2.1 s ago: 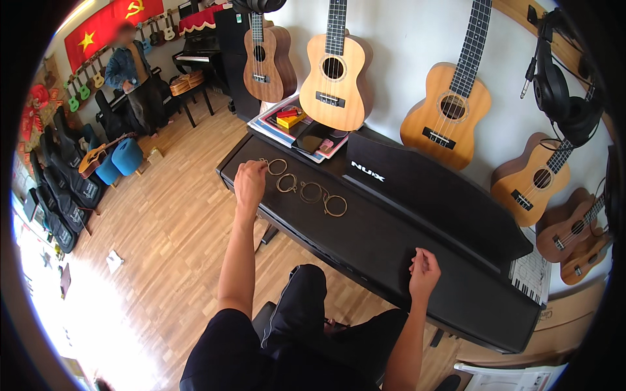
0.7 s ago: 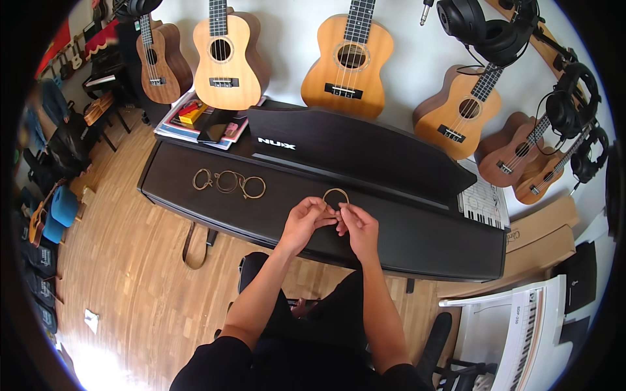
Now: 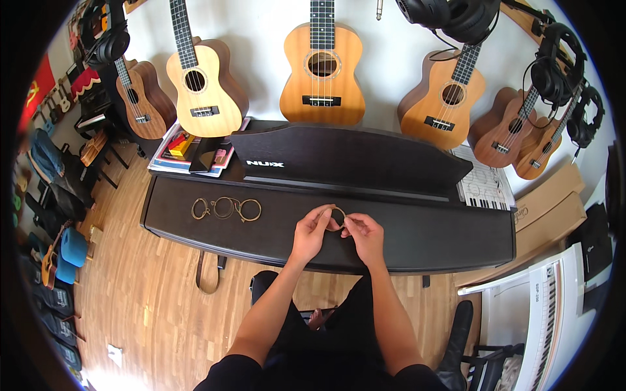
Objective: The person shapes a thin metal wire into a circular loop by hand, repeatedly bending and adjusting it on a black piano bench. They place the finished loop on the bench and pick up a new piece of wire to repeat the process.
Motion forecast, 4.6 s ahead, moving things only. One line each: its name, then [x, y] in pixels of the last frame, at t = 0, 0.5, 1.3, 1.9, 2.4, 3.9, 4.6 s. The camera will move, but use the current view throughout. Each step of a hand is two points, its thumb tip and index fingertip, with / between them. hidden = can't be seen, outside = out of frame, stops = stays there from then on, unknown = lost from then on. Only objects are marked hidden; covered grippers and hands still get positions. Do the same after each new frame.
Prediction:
coiled brass wire string: [335, 218] [330, 220] [334, 218] [335, 214] [334, 217] [346, 208] [344, 211]
right hand: [347, 221]/[345, 218] [347, 217]/[337, 221] [349, 214]/[347, 211] [340, 217]/[345, 209] [349, 220]/[340, 216] [360, 208]/[360, 201] [354, 220]/[346, 216]

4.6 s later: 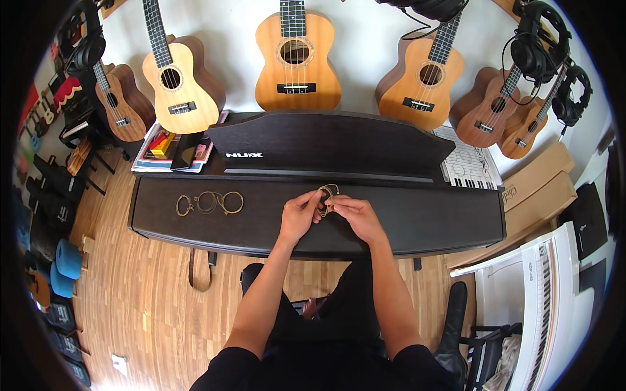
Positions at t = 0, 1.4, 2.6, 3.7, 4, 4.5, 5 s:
coiled brass wire string: [327, 197] [332, 202] [327, 206] [334, 206] [334, 205] [333, 207] [334, 211]
left hand: [319, 194]/[325, 195] [319, 202]/[326, 198] [317, 200]/[322, 197] [315, 202]/[322, 198] [311, 199]/[317, 191] [316, 201]/[323, 198] [324, 206]/[326, 203]
right hand: [336, 206]/[328, 202] [342, 197]/[334, 194] [335, 200]/[332, 196] [351, 195]/[343, 192] [349, 195]/[341, 192] [347, 197]/[341, 192] [343, 200]/[338, 194]

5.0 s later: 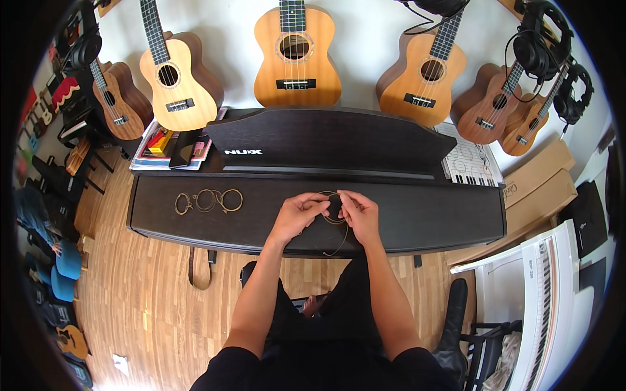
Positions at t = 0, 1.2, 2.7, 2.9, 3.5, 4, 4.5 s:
coiled brass wire string: [335, 208] [320, 191] [336, 195] [334, 195] [332, 195] [333, 197] [337, 201]
left hand: [324, 204]/[326, 200] [305, 189]/[312, 190] [325, 199]/[329, 196] [313, 188]/[321, 188] [330, 200]/[336, 207] [329, 217]/[320, 202] [291, 242]/[295, 224]

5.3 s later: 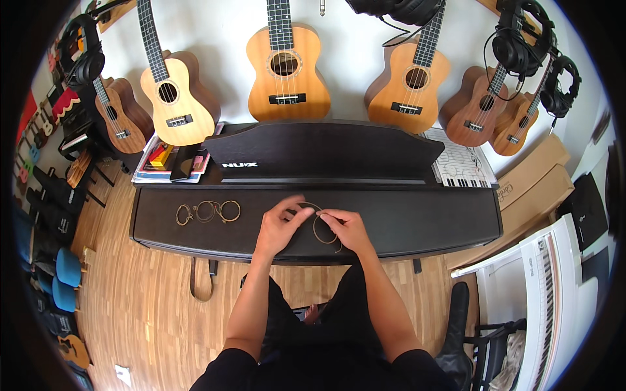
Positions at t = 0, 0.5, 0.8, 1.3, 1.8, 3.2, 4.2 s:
coiled brass wire string: [324, 225] [327, 237] [326, 237] [319, 222] [319, 218] [325, 232] [324, 214]
left hand: [310, 214]/[297, 191] [310, 209]/[316, 224] [319, 224]/[321, 232] [303, 209]/[309, 219] [303, 207]/[313, 211] [317, 214]/[321, 218] [309, 207]/[317, 217]
right hand: [324, 216]/[321, 213] [322, 225]/[319, 223] [323, 222]/[319, 220] [337, 213]/[333, 202] [333, 216]/[332, 208] [334, 223]/[327, 208] [372, 200]/[355, 206]

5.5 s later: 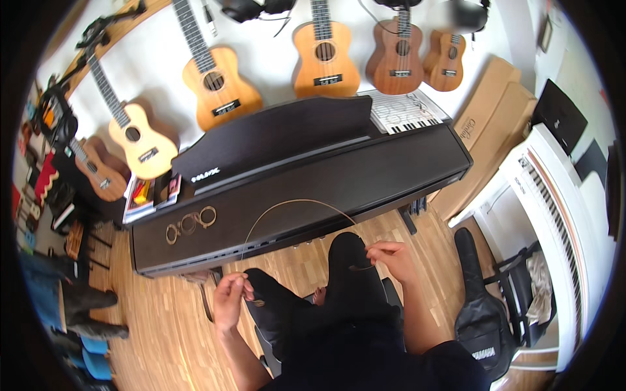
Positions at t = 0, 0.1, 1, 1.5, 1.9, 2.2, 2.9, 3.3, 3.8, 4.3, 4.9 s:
coiled brass wire string: [298, 200] [301, 195] [326, 101] [319, 97] [334, 105] [343, 107] [314, 94] [296, 107] [285, 111] [387, 148] [382, 147]
left hand: [239, 279]/[245, 276] [247, 277]/[251, 269] [300, 113]/[292, 106] [311, 127]/[291, 113] [305, 128]/[281, 110] [313, 144]/[294, 130] [262, 89]/[261, 88] [259, 109]/[252, 114] [266, 103]/[254, 115] [256, 83]/[250, 109] [199, 72]/[215, 88]
right hand: [373, 251]/[368, 248] [367, 253]/[362, 250] [386, 125]/[385, 126] [379, 137]/[382, 133] [379, 139]/[382, 135] [379, 137]/[381, 135] [377, 133]/[379, 130] [373, 132]/[375, 129] [373, 133]/[377, 128] [374, 133]/[380, 123] [391, 127]/[400, 113]

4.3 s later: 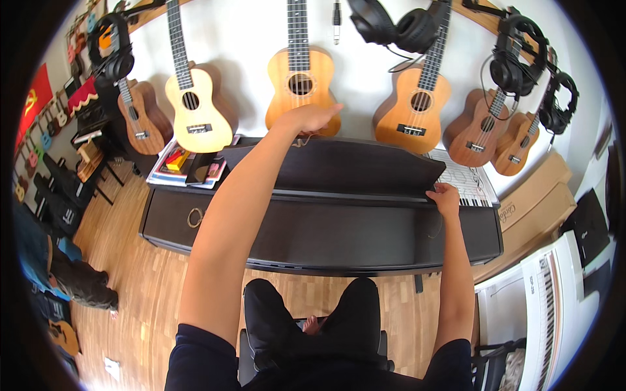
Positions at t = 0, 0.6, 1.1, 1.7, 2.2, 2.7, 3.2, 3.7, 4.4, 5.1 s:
coiled brass wire string: [240, 217] [240, 217] [240, 217] [240, 217] [280, 224] [317, 211] [318, 211] [318, 210] [319, 214] [322, 214]
left hand: [342, 105]/[322, 126] [299, 75]/[303, 96] [318, 235]/[314, 234] [257, 233]/[247, 225] [289, 233]/[286, 229] [304, 206]/[308, 205] [307, 208]/[311, 203] [306, 210]/[309, 203] [308, 215]/[310, 206] [313, 219]/[315, 208]
right hand: [428, 193]/[437, 185] [450, 199]/[462, 188] [328, 229]/[329, 225] [323, 236]/[323, 233] [324, 236]/[325, 231] [329, 215]/[329, 213] [331, 214]/[330, 212] [331, 214]/[329, 211] [331, 219]/[327, 215] [334, 217]/[330, 212]

